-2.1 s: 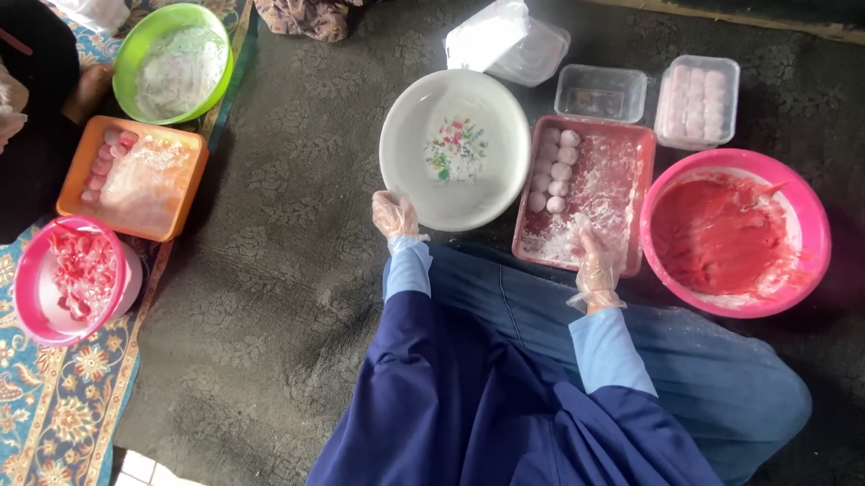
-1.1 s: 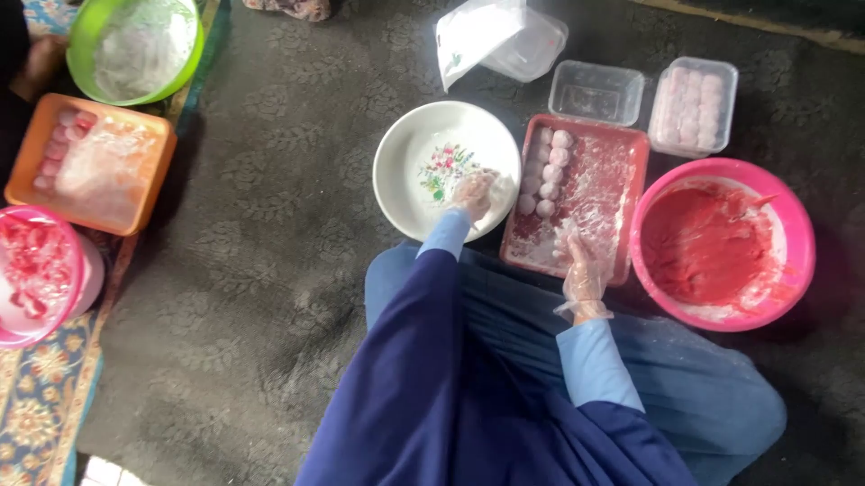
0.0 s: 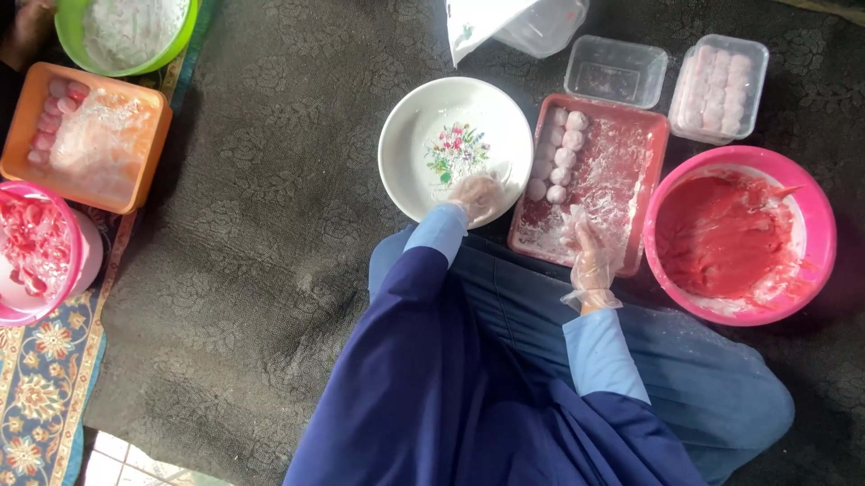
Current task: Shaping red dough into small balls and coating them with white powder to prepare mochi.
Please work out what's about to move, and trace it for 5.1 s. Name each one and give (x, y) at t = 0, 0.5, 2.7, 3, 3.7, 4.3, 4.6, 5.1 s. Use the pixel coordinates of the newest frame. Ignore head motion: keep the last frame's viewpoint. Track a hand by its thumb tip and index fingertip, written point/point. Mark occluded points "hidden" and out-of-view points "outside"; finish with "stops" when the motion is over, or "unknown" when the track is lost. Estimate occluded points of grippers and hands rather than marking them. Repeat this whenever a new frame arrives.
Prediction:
left hand: (494, 196)/(492, 191) (444, 175)/(448, 182) (572, 278)/(547, 238) (533, 282)/(561, 267) (594, 345)/(581, 308) (574, 329)/(570, 311) (580, 333)/(566, 332) (593, 319)/(589, 287)
right hand: (574, 227)/(575, 216) (501, 187)/(506, 187) (618, 195)/(586, 168) (631, 197)/(602, 162) (693, 242)/(665, 205) (692, 248)/(662, 210) (691, 226)/(646, 187) (530, 219)/(560, 172)

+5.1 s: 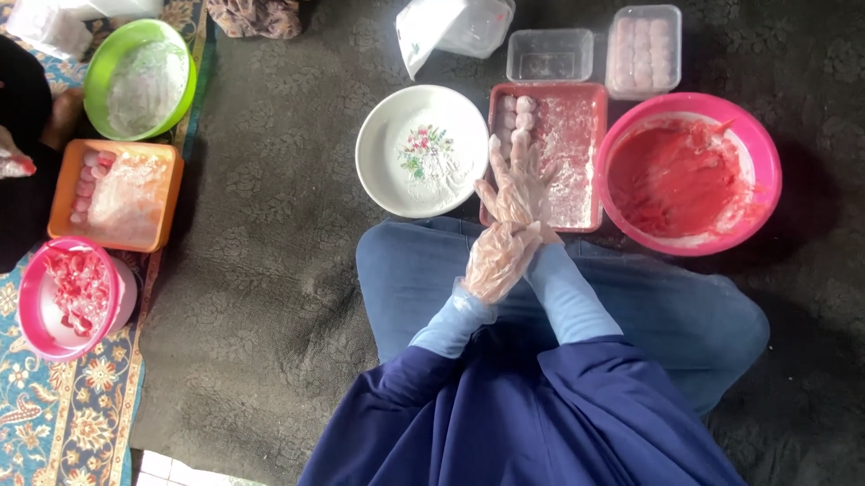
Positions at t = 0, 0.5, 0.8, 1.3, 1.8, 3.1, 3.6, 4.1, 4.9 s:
left hand: (539, 253)/(532, 227) (530, 248)/(535, 237) (524, 254)/(531, 251) (524, 226)/(528, 228) (489, 200)/(498, 199) (483, 198)/(486, 197) (480, 198)/(485, 195) (475, 200)/(480, 197) (580, 195)/(563, 192)
right hand: (478, 185)/(494, 140) (485, 198)/(495, 162) (468, 211)/(476, 162) (553, 185)/(556, 179) (619, 197)/(605, 189) (602, 196)/(599, 193) (612, 211)/(607, 202) (616, 200)/(615, 190) (609, 200)/(610, 190)

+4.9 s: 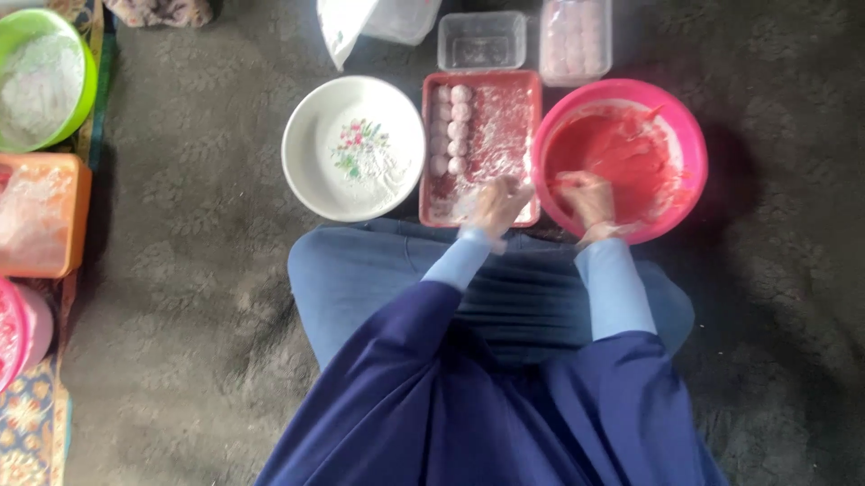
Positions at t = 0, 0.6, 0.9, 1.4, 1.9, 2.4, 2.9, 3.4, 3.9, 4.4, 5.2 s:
piece of red dough: hidden (561, 180) (565, 189) (613, 171) (536, 217) (487, 216) (482, 225) (484, 241) (490, 234) (463, 224) (464, 233)
left hand: (528, 189)/(512, 185) (541, 181)/(541, 196) (543, 181)/(542, 193) (538, 175)/(529, 175) (533, 203)/(539, 188) (483, 214)/(489, 207) (480, 220)/(489, 213) (490, 242)/(492, 237) (491, 238)/(490, 231) (460, 217)/(465, 212) (471, 228)/(472, 225)
right hand: (558, 191)/(559, 179) (562, 184)/(561, 179) (564, 187)/(567, 176) (620, 165)/(630, 157) (543, 218)/(553, 191) (497, 223)/(504, 203) (481, 230)/(482, 209) (479, 253)/(475, 238) (505, 234)/(503, 226) (596, 187)/(600, 173) (463, 242)/(459, 225)

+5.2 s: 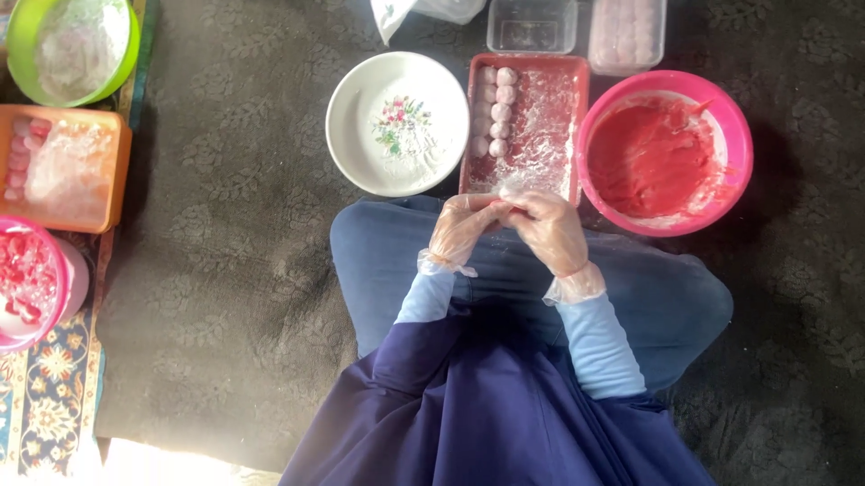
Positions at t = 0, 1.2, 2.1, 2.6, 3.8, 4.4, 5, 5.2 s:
piece of red dough: (504, 212) (529, 191) (525, 191) (517, 202) (528, 175) (519, 195) (535, 194) (536, 191)
left hand: (512, 207)/(511, 204) (494, 186)/(495, 183) (519, 186)/(523, 174) (529, 198)/(523, 197) (516, 184)/(513, 165) (530, 202)/(526, 185) (514, 191)/(509, 186) (506, 189)/(503, 181)
right hand: (502, 220)/(501, 203) (561, 188)/(569, 178) (523, 205)/(539, 163) (520, 211)/(527, 194) (537, 195)/(547, 165) (512, 203)/(517, 179) (558, 194)/(564, 181) (567, 191)/(574, 179)

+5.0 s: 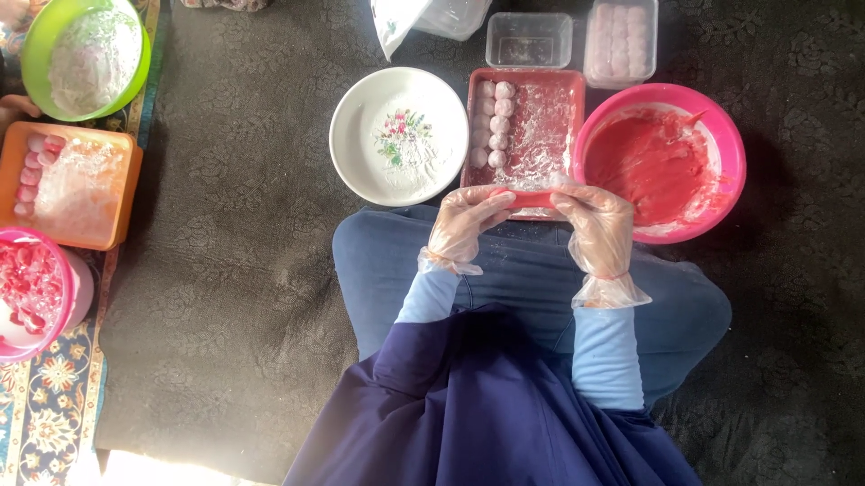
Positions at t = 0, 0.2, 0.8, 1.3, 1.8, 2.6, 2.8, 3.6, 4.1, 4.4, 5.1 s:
piece of red dough: (532, 200) (533, 197) (514, 185) (518, 199) (526, 199) (526, 184) (513, 187) (525, 201) (535, 195) (537, 189) (527, 202)
left hand: (512, 197)/(507, 192) (504, 195)/(501, 188) (530, 194)/(522, 169) (527, 198)/(524, 183) (502, 193)/(502, 190) (515, 188)/(512, 175) (521, 189)/(516, 174) (507, 196)/(503, 192) (495, 192)/(491, 190) (509, 189)/(508, 181) (523, 198)/(522, 190)
right hand: (555, 200)/(560, 187) (563, 197)/(571, 185) (540, 201)/(537, 172) (509, 209)/(513, 183) (546, 202)/(552, 189) (537, 198)/(541, 173) (526, 214)/(529, 168) (543, 201)/(546, 186) (576, 193)/(581, 178) (567, 189)/(569, 172) (512, 211)/(520, 187)

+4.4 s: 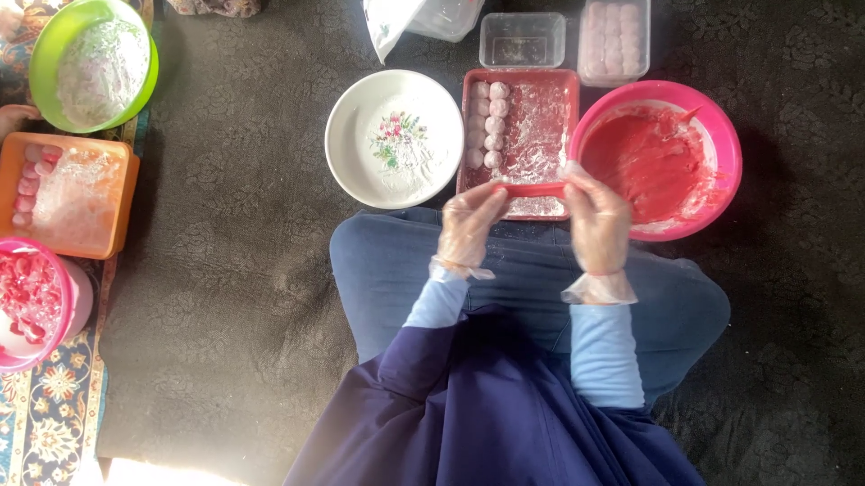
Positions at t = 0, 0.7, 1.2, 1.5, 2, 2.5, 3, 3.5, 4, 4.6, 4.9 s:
piece of red dough: (534, 189) (525, 203) (532, 204) (536, 203) (516, 193) (519, 210) (528, 209) (530, 201) (518, 202) (534, 209) (538, 206)
left hand: (506, 190)/(505, 181) (520, 198)/(519, 190) (508, 196)/(505, 192) (500, 193)/(497, 192) (531, 195)/(525, 176) (520, 205)/(516, 196) (511, 200)/(505, 194) (509, 197)/(507, 188) (517, 197)/(514, 187) (518, 200)/(515, 199) (507, 199)/(507, 197)
right hand: (564, 189)/(566, 172) (509, 212)/(517, 187) (552, 206)/(562, 194) (570, 203)/(580, 189) (537, 202)/(541, 175) (508, 213)/(515, 195) (547, 208)/(555, 199) (545, 201)/(551, 182) (510, 213)/(526, 180) (551, 216)/(560, 202) (567, 206)/(579, 193)

